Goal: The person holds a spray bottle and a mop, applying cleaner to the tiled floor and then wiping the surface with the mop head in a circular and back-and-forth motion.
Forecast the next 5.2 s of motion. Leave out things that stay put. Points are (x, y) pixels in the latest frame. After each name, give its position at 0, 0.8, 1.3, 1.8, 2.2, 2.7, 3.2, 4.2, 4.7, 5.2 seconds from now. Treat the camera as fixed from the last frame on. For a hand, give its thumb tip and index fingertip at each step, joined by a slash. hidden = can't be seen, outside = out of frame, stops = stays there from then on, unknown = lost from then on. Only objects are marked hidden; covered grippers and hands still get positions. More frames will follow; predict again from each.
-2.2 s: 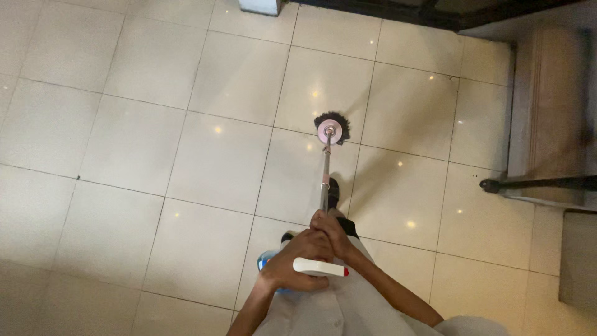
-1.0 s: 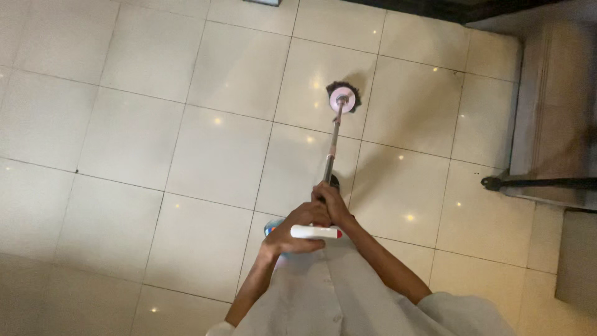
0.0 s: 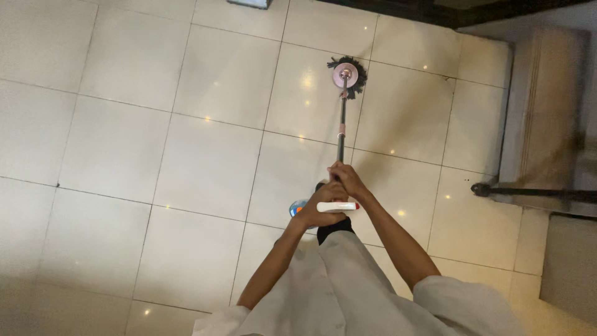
pink spin mop with dark strands: (343, 113) (308, 203) (330, 147) (339, 132) (314, 199) (331, 130) (328, 124) (326, 108) (310, 131) (298, 172)
blue spray bottle with white trigger head: (326, 207) (276, 316) (315, 251) (324, 225) (291, 335) (322, 232) (309, 233) (312, 206) (281, 246) (277, 304)
left hand: (342, 215)/(342, 205) (301, 324)/(303, 310) (331, 268)/(335, 251) (349, 235)/(354, 216) outside (343, 241)/(346, 227) (330, 239)/(333, 224) (330, 212)/(332, 201) (301, 247)/(308, 237) (305, 308)/(303, 294)
right hand: (330, 168)/(333, 179) (297, 247)/(299, 261) (323, 202)/(326, 213) (335, 176)/(336, 186) (302, 266)/(305, 272) (322, 192)/(327, 197) (314, 186)/(318, 194) (313, 169)/(319, 175) (291, 195)/(298, 204) (285, 246)/(291, 249)

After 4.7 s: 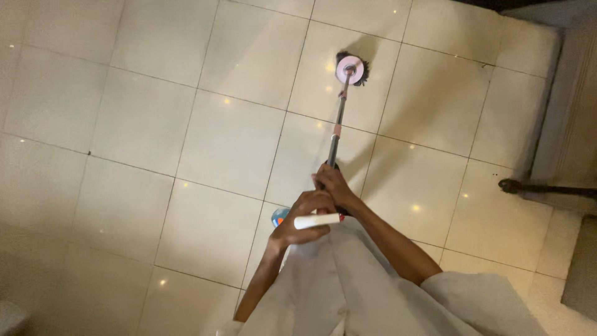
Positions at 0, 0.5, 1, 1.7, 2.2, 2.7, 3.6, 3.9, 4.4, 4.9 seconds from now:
pink spin mop with dark strands: (340, 110) (325, 151) (346, 78) (317, 167) (338, 93) (333, 111) (344, 83) (338, 100) (325, 150) (343, 74)
blue spray bottle with white trigger head: (306, 222) (298, 277) (333, 172) (290, 296) (327, 194) (307, 224) (331, 185) (317, 200) (300, 276) (327, 171)
left hand: (326, 225)/(333, 215) (326, 283)/(325, 271) (350, 175)/(352, 162) (316, 307)/(316, 292) (344, 203)/(349, 190) (329, 230)/(334, 213) (352, 188)/(355, 176) (341, 206)/(346, 190) (326, 283)/(328, 268) (347, 173)/(349, 161)
right hand: (315, 175)/(321, 184) (306, 225)/(312, 229) (335, 135)/(339, 143) (299, 233)/(305, 239) (328, 157)/(332, 163) (321, 170)/(322, 180) (333, 149)/(338, 155) (328, 151)/(330, 163) (308, 220)/(317, 224) (330, 135)/(337, 143)

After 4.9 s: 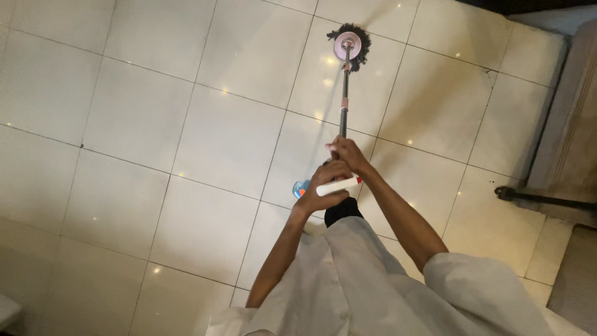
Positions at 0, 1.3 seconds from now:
right hand: (329, 146)/(336, 153) (323, 155)/(329, 164)

